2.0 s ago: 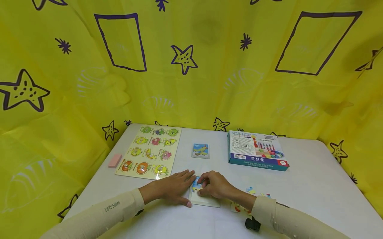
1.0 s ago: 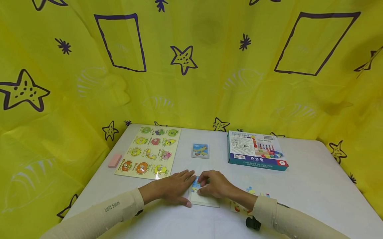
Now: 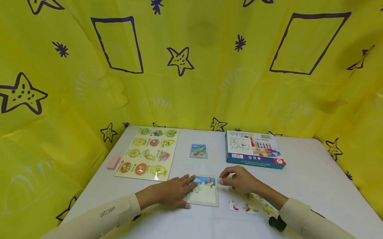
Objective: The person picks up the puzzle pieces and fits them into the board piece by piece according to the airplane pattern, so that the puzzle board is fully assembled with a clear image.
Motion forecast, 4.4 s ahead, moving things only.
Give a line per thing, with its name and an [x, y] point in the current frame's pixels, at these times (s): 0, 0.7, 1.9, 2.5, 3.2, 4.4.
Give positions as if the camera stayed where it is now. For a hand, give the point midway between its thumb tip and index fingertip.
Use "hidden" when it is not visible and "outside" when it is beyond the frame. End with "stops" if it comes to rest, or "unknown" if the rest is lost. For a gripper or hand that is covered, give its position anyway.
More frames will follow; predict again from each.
yellow airplane-body jigsaw piece: hidden hidden [249, 190] [248, 190] [237, 186] [214, 190]
right hand: [222, 182] [246, 186] [250, 192] [248, 191] [236, 185] [216, 190]

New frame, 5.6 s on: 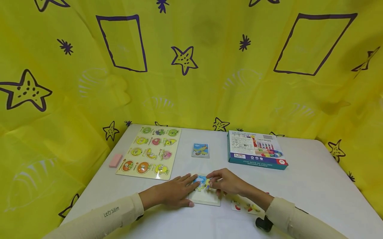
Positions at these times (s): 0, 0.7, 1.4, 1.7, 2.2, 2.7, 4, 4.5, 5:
right hand: [210, 182] [208, 187] [208, 189] [209, 190] [210, 190] [210, 190] [210, 190] [212, 188] [235, 183]

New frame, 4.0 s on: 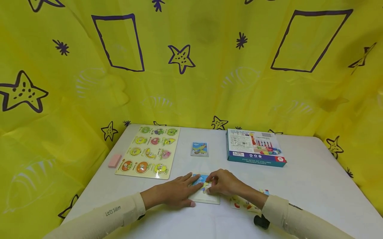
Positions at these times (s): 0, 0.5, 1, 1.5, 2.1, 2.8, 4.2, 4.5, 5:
blue sky-and-wing jigsaw piece: [266, 193] [266, 193] [266, 193] [266, 193] [265, 193] [265, 192] [229, 192] [221, 189] [214, 186]
right hand: [209, 188] [211, 187] [234, 181] [263, 193] [271, 195] [270, 195] [231, 191] [225, 188] [218, 187]

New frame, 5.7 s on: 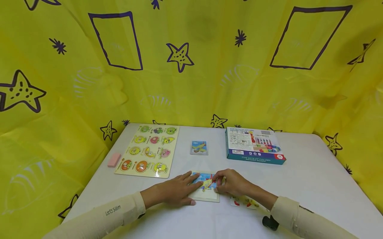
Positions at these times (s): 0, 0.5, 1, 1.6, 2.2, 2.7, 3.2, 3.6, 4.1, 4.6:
white jigsaw piece with red airplane nose: [235, 202] [235, 202] [235, 202] [235, 202] [234, 201] [234, 199] [233, 199] [229, 195] [212, 192] [203, 192]
right hand: [216, 187] [217, 187] [217, 187] [221, 186] [236, 199] [236, 201] [235, 201] [231, 198] [214, 190] [207, 191]

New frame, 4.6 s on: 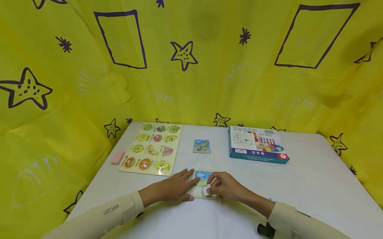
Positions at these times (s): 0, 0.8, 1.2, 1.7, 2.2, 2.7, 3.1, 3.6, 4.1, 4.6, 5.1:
right hand: [210, 189] [204, 189] [205, 192] [205, 195] [203, 193] [202, 191] [203, 190] [219, 185] [247, 191] [258, 203] [256, 204]

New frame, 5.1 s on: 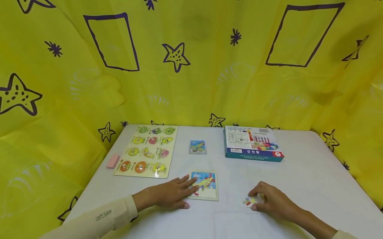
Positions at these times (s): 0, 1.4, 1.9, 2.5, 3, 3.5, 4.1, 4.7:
jigsaw piece with yellow and red wing: [251, 201] [250, 201] [231, 195] [214, 189] [209, 190] [205, 190] [202, 192] [201, 192]
right hand: [252, 203] [251, 205] [230, 199] [216, 191] [211, 190] [208, 191] [206, 194] [206, 195]

